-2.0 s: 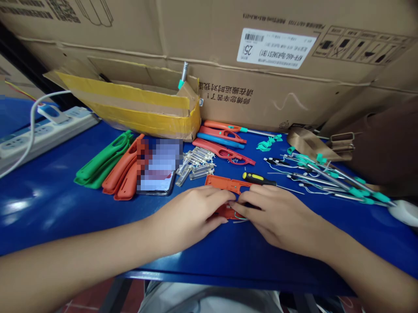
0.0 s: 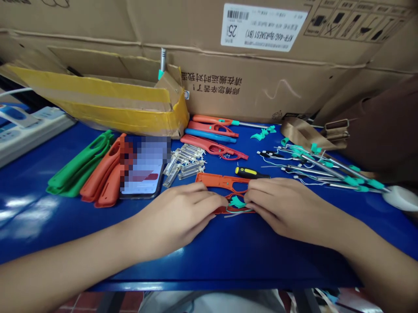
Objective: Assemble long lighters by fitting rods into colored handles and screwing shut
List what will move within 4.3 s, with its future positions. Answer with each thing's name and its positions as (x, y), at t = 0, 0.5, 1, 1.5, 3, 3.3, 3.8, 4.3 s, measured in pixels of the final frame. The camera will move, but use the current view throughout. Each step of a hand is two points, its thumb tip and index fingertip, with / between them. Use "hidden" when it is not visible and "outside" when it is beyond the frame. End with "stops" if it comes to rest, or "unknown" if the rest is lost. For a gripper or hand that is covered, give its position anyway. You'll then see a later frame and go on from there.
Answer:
teal plastic trigger: (238, 203) (233, 203) (231, 204) (229, 204) (233, 202) stops
left hand: (214, 213)/(227, 209) (213, 213)/(226, 208) (209, 215)/(224, 203) (206, 216)/(221, 203) (205, 212)/(226, 207) (203, 212)/(229, 206) (204, 206)/(231, 203) (211, 206)/(226, 199)
right hand: (252, 203)/(249, 209) (249, 202)/(248, 210) (244, 206)/(242, 212) (245, 205)/(244, 212) (250, 205)/(243, 203) (250, 208)/(245, 207) (262, 203)/(262, 202) (265, 197)/(264, 207)

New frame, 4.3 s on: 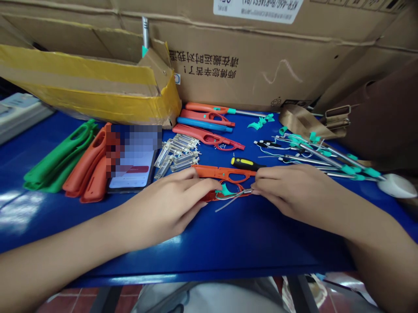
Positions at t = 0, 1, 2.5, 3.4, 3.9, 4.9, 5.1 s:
left hand: (205, 199)/(220, 191) (205, 200)/(220, 193) (209, 205)/(219, 201) stops
right hand: (261, 188)/(260, 198) (256, 191)/(259, 195) (239, 199)/(250, 204) (238, 201)/(237, 203) (236, 200)/(234, 203) (238, 196)/(233, 200) (237, 197)/(237, 201)

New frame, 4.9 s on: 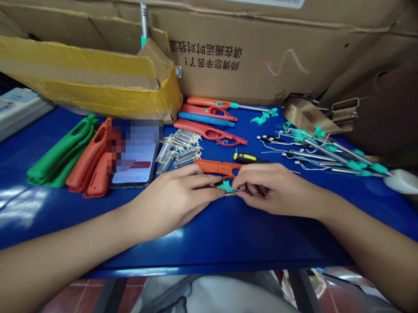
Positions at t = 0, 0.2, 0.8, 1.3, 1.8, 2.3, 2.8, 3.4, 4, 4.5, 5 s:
clear gas cartridge: hidden hidden hidden hidden hidden hidden hidden hidden (191, 161) (215, 194) (215, 198)
left hand: (213, 198)/(226, 195) (214, 198)/(223, 195) (216, 198)/(224, 195) (217, 199)/(222, 197) (217, 199)/(224, 199) (214, 199)/(224, 198) (215, 200)/(224, 197) (219, 198)/(225, 192) (184, 164)/(189, 161) (212, 205)/(224, 199) (212, 206)/(224, 203)
right hand: (242, 192)/(236, 195) (240, 193)/(240, 196) (234, 193)/(235, 194) (232, 190)/(240, 194) (234, 193)/(238, 196) (249, 193)/(249, 198) (249, 193)/(251, 198) (250, 192)/(245, 196) (258, 192)/(255, 195) (241, 192)/(241, 197) (238, 191)/(239, 201)

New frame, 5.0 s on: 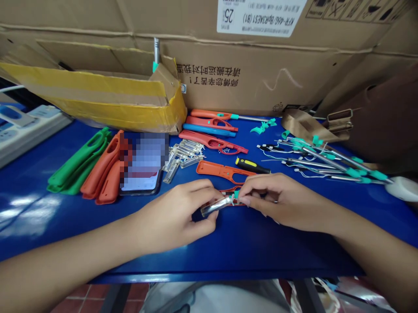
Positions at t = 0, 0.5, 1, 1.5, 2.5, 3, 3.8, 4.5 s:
left hand: (215, 213)/(227, 210) (216, 213)/(228, 209) (221, 212)/(233, 205) (222, 211)/(233, 205) (223, 212)/(236, 206) (224, 212)/(235, 207) (222, 210)/(232, 199) (220, 204)/(230, 193)

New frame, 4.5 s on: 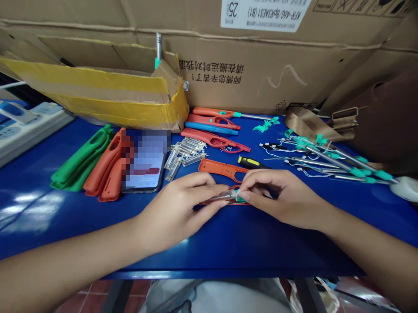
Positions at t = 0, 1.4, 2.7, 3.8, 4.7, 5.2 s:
clear gas cartridge: (219, 197) (216, 196) (208, 197) stops
orange handle half with metal rod: (231, 199) (231, 199) (222, 195) (223, 192) (222, 193) (227, 193)
left hand: (223, 203)/(233, 192) (225, 201)/(234, 194) (207, 198)/(212, 196) (206, 194)/(215, 193) (209, 196)/(215, 196) (212, 200)/(216, 196)
right hand: (239, 193)/(239, 200) (236, 192)/(238, 199) (244, 217)/(224, 200) (243, 213)/(226, 193) (238, 215)/(222, 194) (257, 187)/(243, 178)

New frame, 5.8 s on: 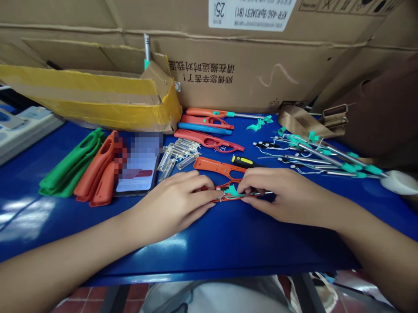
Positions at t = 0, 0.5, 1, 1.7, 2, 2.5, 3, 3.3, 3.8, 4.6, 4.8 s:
teal plastic trigger: (232, 191) (232, 191) (232, 191) (232, 191) (232, 191) (232, 191) (232, 191) (241, 185) stops
orange handle cover half: (221, 169) (221, 169) (221, 169) (221, 169) (225, 169) (229, 163) (222, 179) (228, 186) stops
left hand: (213, 204)/(225, 198) (213, 205)/(228, 199) (212, 204)/(224, 198) (202, 199)/(198, 197) (206, 202)/(200, 192) (203, 193)/(206, 187) (207, 190)/(212, 172) (211, 198)/(216, 183) stops
right hand: (247, 195)/(239, 197) (246, 194)/(241, 199) (249, 195)/(243, 197) (249, 186)/(244, 188) (250, 177)/(247, 179) (256, 163)/(248, 153) (247, 180)/(238, 169) (247, 195)/(238, 181) (245, 197)/(240, 184) stops

